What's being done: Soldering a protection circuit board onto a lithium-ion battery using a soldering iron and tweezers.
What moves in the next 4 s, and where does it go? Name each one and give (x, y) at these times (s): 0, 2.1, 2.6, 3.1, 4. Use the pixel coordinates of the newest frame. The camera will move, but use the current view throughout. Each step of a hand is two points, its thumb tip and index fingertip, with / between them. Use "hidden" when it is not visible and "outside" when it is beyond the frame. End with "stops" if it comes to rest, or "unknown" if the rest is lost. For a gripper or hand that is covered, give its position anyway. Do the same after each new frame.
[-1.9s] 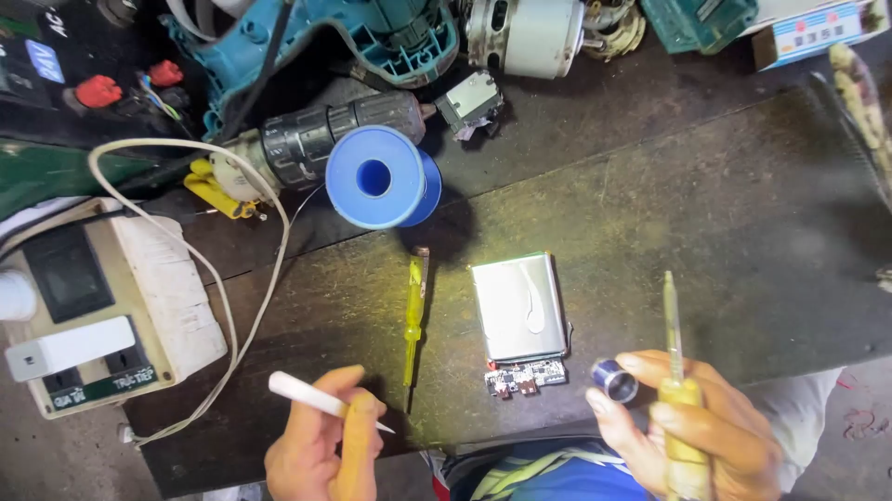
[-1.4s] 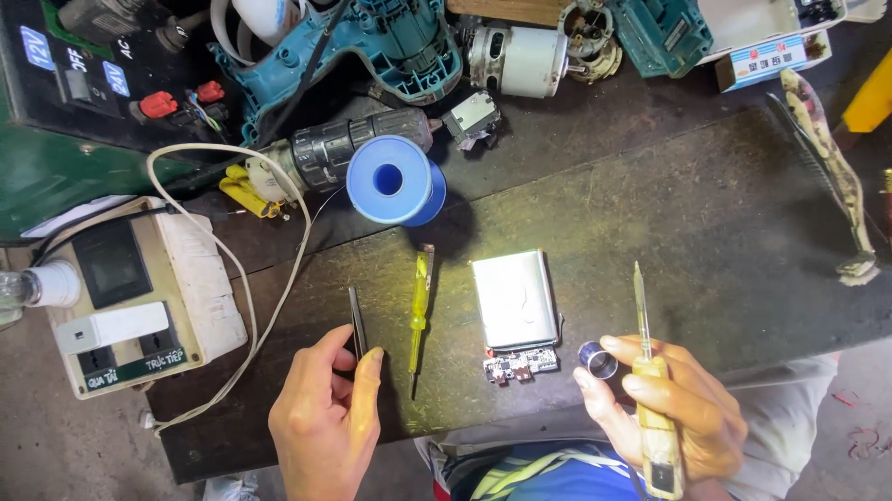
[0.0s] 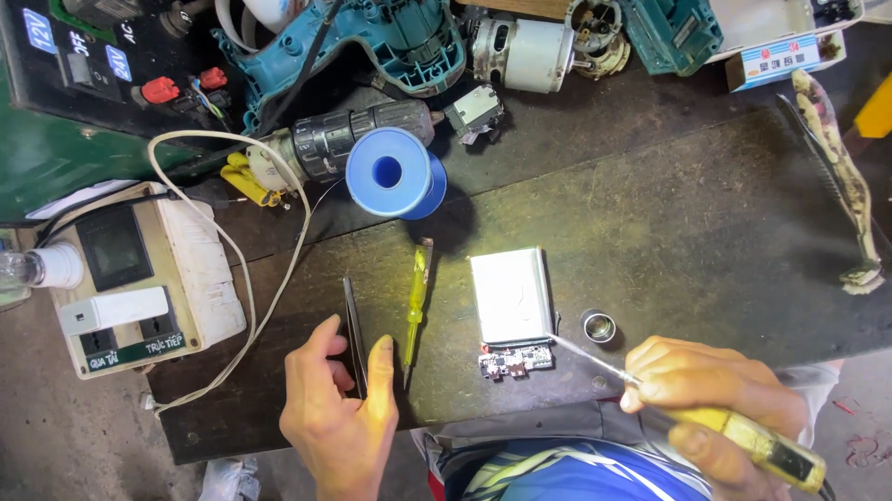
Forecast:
yellow-handled soldering iron: (690, 412) hidden (667, 396) (652, 388) (655, 395)
small dark blue magnifying loupe: (598, 327) hidden (519, 395) (524, 380) (530, 382)
left hand: (382, 340)/(333, 320) (482, 400)/(463, 415) (529, 386)/(511, 404) (543, 383)/(519, 381) (557, 395)/(511, 371)

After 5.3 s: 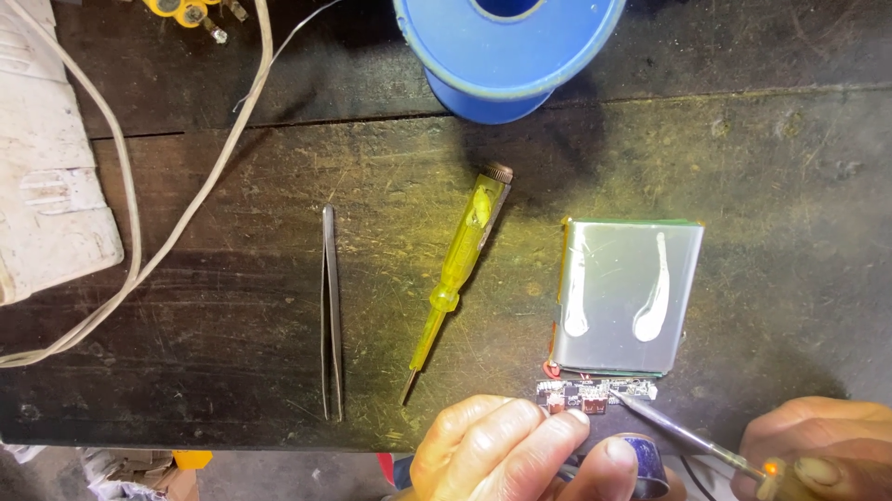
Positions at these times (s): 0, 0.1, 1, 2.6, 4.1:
yellow-handled soldering iron: (771, 477) (770, 477) (769, 476) (761, 478) outside
left hand: (638, 462)/(612, 447) (634, 459)/(606, 445) (638, 461)/(616, 446) (673, 464)/(623, 442) (663, 470)/(632, 448)
right hand: (783, 475)/(769, 497) (789, 468)/outside (797, 466)/(763, 500) (783, 485)/(702, 453) outside

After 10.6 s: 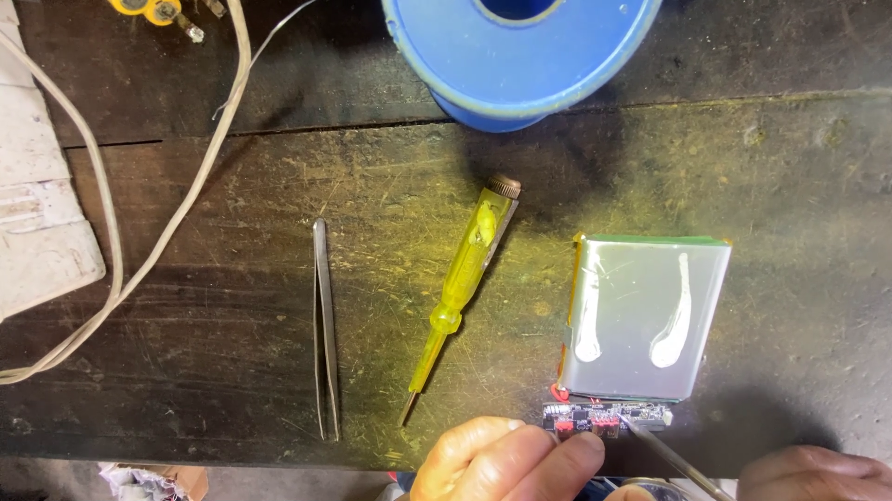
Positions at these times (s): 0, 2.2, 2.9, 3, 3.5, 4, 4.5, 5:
small dark blue magnifying loupe: (644, 491) (647, 491) outside outside outside outside stops
left hand: (626, 475)/(605, 454) (627, 475)/(607, 455) (660, 490)/(592, 449) outside/(602, 470) outside outside (311, 474)/(267, 457) (328, 376)/(280, 357)

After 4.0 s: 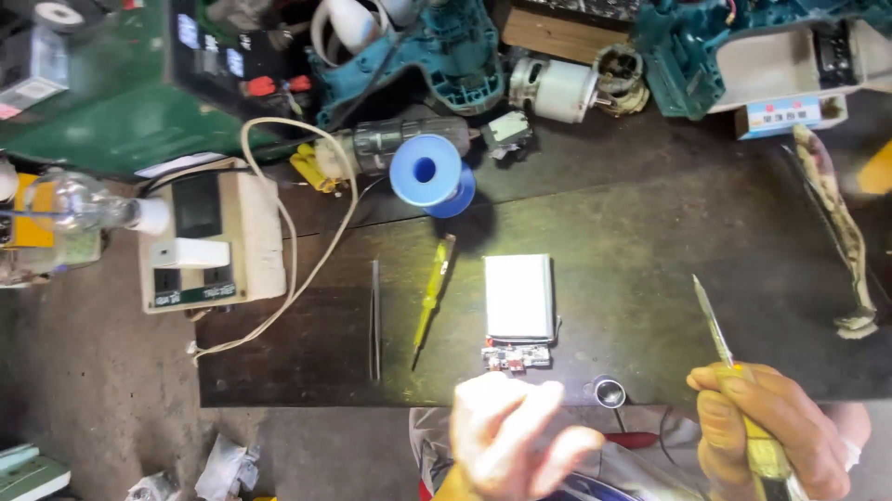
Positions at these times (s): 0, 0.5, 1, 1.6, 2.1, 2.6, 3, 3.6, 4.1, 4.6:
metal tweezers: (375, 320) (375, 320) (369, 307) (367, 312) (382, 360) (467, 393) (529, 410) (558, 385) (551, 412) (574, 403)
yellow-handled soldering iron: (743, 397) (741, 373) (725, 324) (723, 315) (738, 294) (746, 291) stops
small dark blue magnifying loupe: (609, 392) (609, 392) (609, 392) (609, 392) (609, 392) (609, 392) (616, 378) (630, 366) (628, 396) (617, 392)
left hand: (587, 432)/(549, 390) (360, 321)/(347, 308) (372, 314)/(353, 296) (365, 312)/(358, 300) (370, 366)/(388, 345) (479, 399)/(479, 383) (553, 404)/(563, 387) (597, 367)/(585, 355) (554, 385)/(565, 372) (580, 353)/(585, 355)
right hand: (713, 390)/(729, 385) (681, 371)/(709, 369) (756, 343)/(704, 313) (685, 390)/(752, 338) (717, 328)/(763, 294) (661, 422)/(719, 401) (608, 372)/(628, 365) (615, 356)/(644, 348) (605, 389)/(648, 378) (644, 377)/(639, 367)

